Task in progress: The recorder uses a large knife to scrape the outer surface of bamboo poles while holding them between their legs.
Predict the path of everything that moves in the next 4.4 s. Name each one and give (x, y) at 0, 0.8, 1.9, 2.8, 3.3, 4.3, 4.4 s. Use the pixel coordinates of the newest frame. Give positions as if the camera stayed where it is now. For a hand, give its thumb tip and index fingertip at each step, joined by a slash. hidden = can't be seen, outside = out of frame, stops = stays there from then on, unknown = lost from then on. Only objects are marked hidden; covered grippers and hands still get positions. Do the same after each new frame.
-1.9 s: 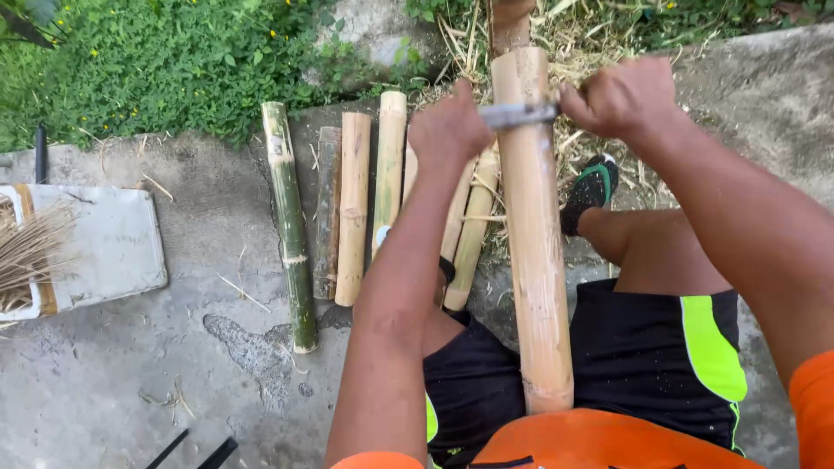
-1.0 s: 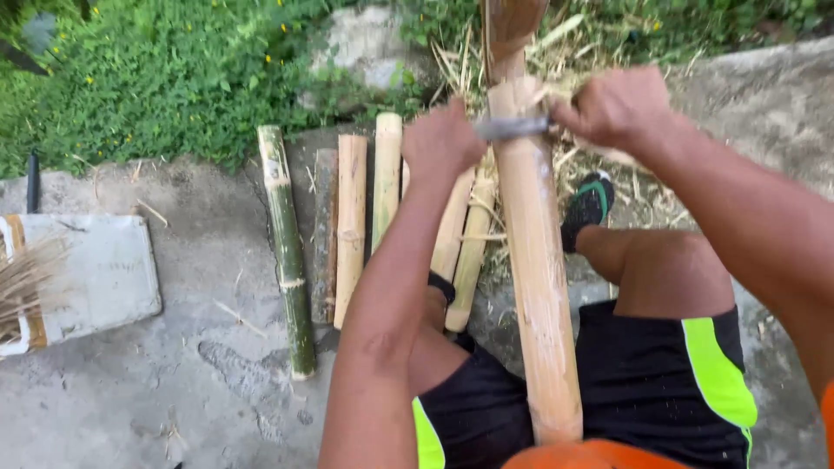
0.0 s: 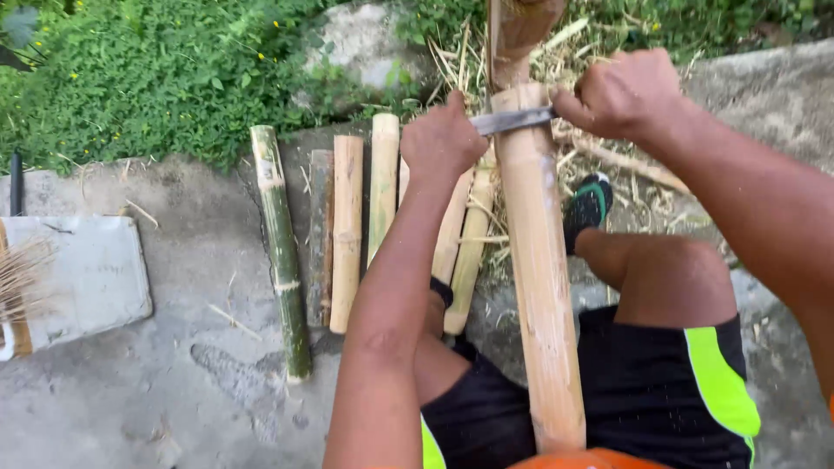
large metal knife: (516, 120) (519, 131) (532, 287) (523, 241) (532, 267) (527, 241) (519, 193)
left hand: (468, 130)/(454, 115) (474, 142)/(459, 125) (494, 286)/(477, 270) (482, 241)/(470, 209) (507, 277)/(479, 243) (498, 235)/(477, 201) (505, 179)/(470, 143)
right hand: (552, 92)/(606, 118) (556, 103)/(623, 124) (570, 275)/(594, 279) (559, 227)/(588, 241) (558, 252)/(564, 261) (557, 222)/(580, 238) (556, 169)/(572, 187)

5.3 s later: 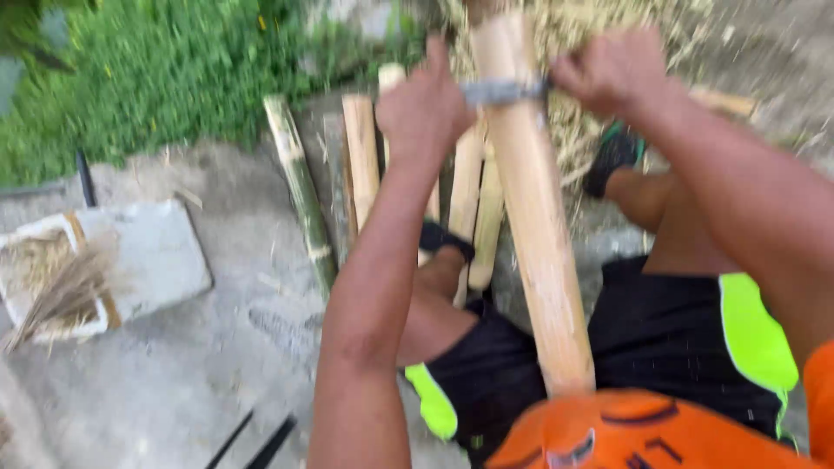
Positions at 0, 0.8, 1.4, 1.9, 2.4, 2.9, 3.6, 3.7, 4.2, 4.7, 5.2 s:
large metal knife: (508, 91) (509, 122) (512, 55) (519, 158) (505, 73) (506, 98) (531, 223) (533, 205) (526, 186) (526, 156) (529, 135)
left hand: (453, 96)/(431, 43) (474, 135)/(440, 81) (469, 63)/(436, 44) (474, 169)/(453, 148) (462, 88)/(434, 63) (462, 109)/(439, 77) (492, 216)/(478, 194) (490, 198)/(482, 184) (486, 174)/(470, 164) (486, 136)/(476, 127) (485, 120)/(472, 96)
right hand: (549, 79)/(589, 101) (550, 83)/(583, 104) (555, 23)/(589, 46) (563, 129)/(604, 149) (546, 36)/(588, 58) (550, 72)/(579, 87) (564, 204)/(574, 223) (562, 201)/(570, 212) (557, 172)/(568, 190) (559, 141)/(565, 166) (562, 119)/(573, 150)

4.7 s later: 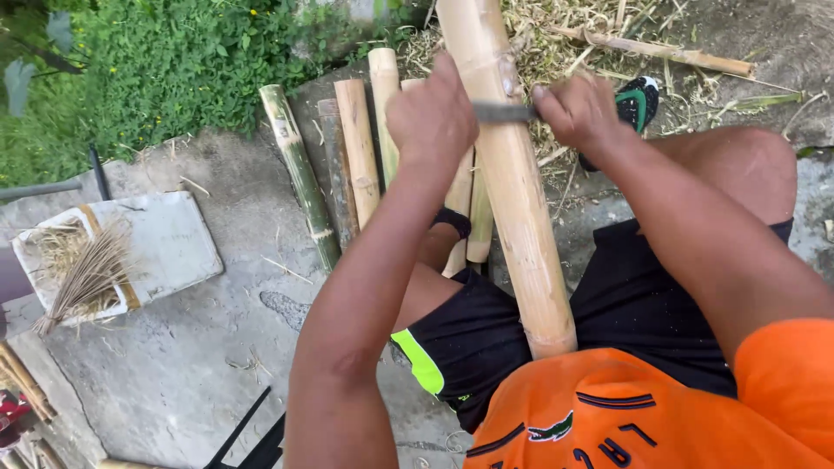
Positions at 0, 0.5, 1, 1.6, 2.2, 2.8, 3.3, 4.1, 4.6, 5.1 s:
large metal knife: (503, 112) (504, 89) (497, 84) (476, 77) (472, 67) (461, 61) (485, 92) (465, 68) (504, 102) (547, 158)
thick scraped bamboo pole: (511, 172) (511, 172) (511, 172) (511, 172) (511, 172) (511, 172) (511, 172) (511, 172) (534, 238) (516, 217)
left hand: (454, 94)/(443, 85) (453, 77)/(436, 53) (447, 71)/(433, 39) (428, 79)/(406, 53) (428, 73)/(404, 44) (421, 67)/(401, 70) (446, 104)/(407, 52) (446, 137)/(387, 75) (564, 279)/(537, 236) (552, 281)/(523, 240)
right hand: (539, 94)/(549, 120) (540, 69)/(556, 102) (533, 64)/(552, 94) (511, 70)/(538, 98) (508, 47)/(528, 75) (497, 20)/(539, 42) (520, 42)/(558, 57) (509, 55)/(568, 71) (561, 134)/(583, 151) (614, 204)/(629, 214)

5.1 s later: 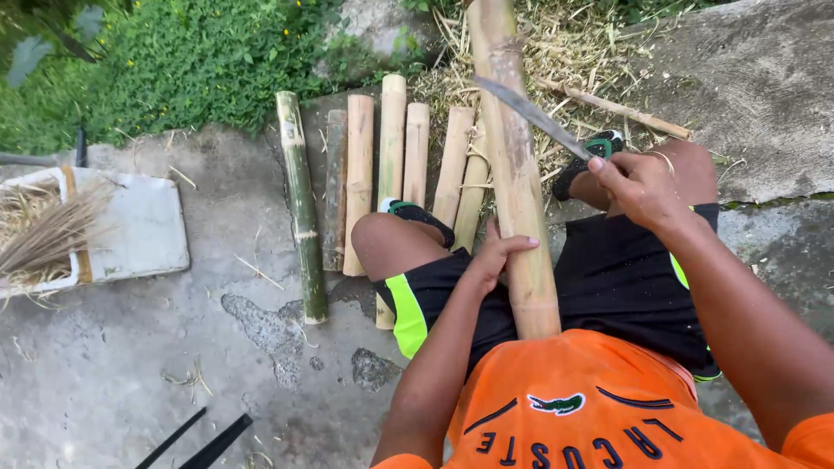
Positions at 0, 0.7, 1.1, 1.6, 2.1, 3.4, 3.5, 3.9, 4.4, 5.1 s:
large metal knife: (545, 122) (513, 205) (505, 188) (506, 183) (506, 81) (509, 140) (513, 176) (522, 212) (511, 186) (512, 178)
thick scraped bamboo pole: (513, 165) (480, 147) stops
left hand: (533, 241)/(509, 215) (480, 212)/(468, 182) (467, 196)/(454, 173) (466, 187)/(452, 158) (453, 84)/(444, 74) (468, 147)/(455, 137) (474, 179)/(462, 170) (489, 223)/(471, 215) (477, 194)/(462, 182) (473, 174)/(458, 169)
right hand: (596, 161)/(604, 185) (548, 183)/(578, 201) (544, 172)/(572, 186) (542, 156)/(555, 165) (560, 54)/(580, 71) (567, 129)/(576, 122) (564, 154)/(587, 156) (562, 182)/(592, 197) (552, 164)/(590, 181) (554, 164)/(590, 171)

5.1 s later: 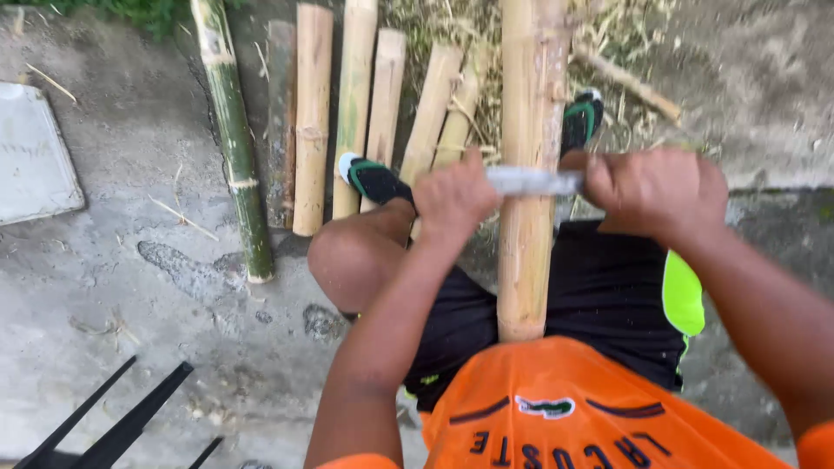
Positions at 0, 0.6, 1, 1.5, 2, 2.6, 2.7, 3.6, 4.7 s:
large metal knife: (534, 181) (539, 118) (525, 145) (532, 99) (536, 74) (525, 105) (520, 170) (533, 217) (485, 268)
left hand: (488, 170)/(469, 159) (513, 117)/(469, 106) (478, 137)/(464, 127) (486, 96)/(465, 90) (477, 75)/(460, 64) (474, 105)/(461, 95) (479, 169)/(462, 157) (490, 213)/(475, 208) (446, 256)/(435, 253)
right hand: (586, 174)/(622, 187) (598, 87)/(632, 117) (582, 131)/(617, 158) (593, 73)/(627, 108) (600, 49)/(632, 83) (587, 81)/(626, 119) (575, 156)/(612, 180) (584, 204)/(594, 212) (529, 257)/(538, 270)

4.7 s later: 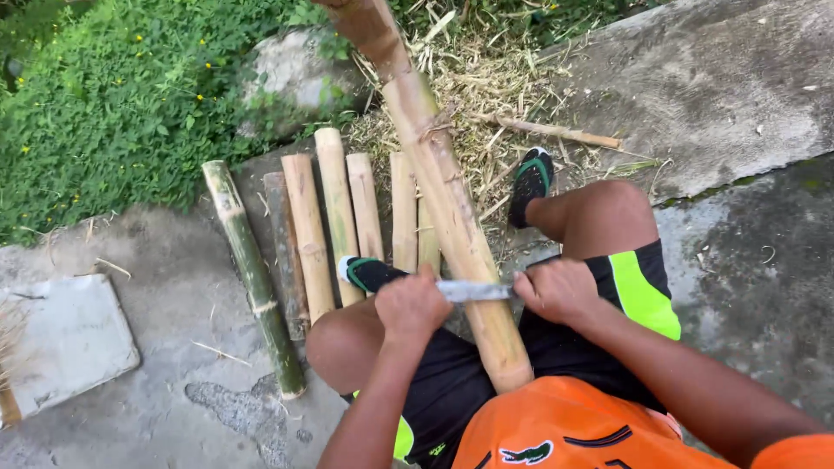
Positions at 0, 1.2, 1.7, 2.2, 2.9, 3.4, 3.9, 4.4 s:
large metal knife: (476, 290) (490, 206) (497, 231) (481, 184) (496, 238) (470, 174) (463, 128) (447, 116)
thick scraped bamboo pole: (457, 232) (457, 232) (457, 232) (457, 232) (457, 232) (457, 232) (457, 232) (514, 238)
left hand: (435, 285)/(426, 284) (453, 213)/(433, 205) (451, 221)/(445, 222) (428, 176)/(421, 176) (447, 240)/(437, 233) (425, 171)/(414, 171) (412, 129)/(404, 130) (539, 269)/(457, 228)
right hand: (514, 271)/(531, 283) (537, 185)/(556, 192) (540, 220)/(549, 223) (521, 171)/(534, 179) (532, 217)/(537, 220) (518, 151)/(539, 169) (506, 103)/(519, 118) (503, 123)/(533, 143)

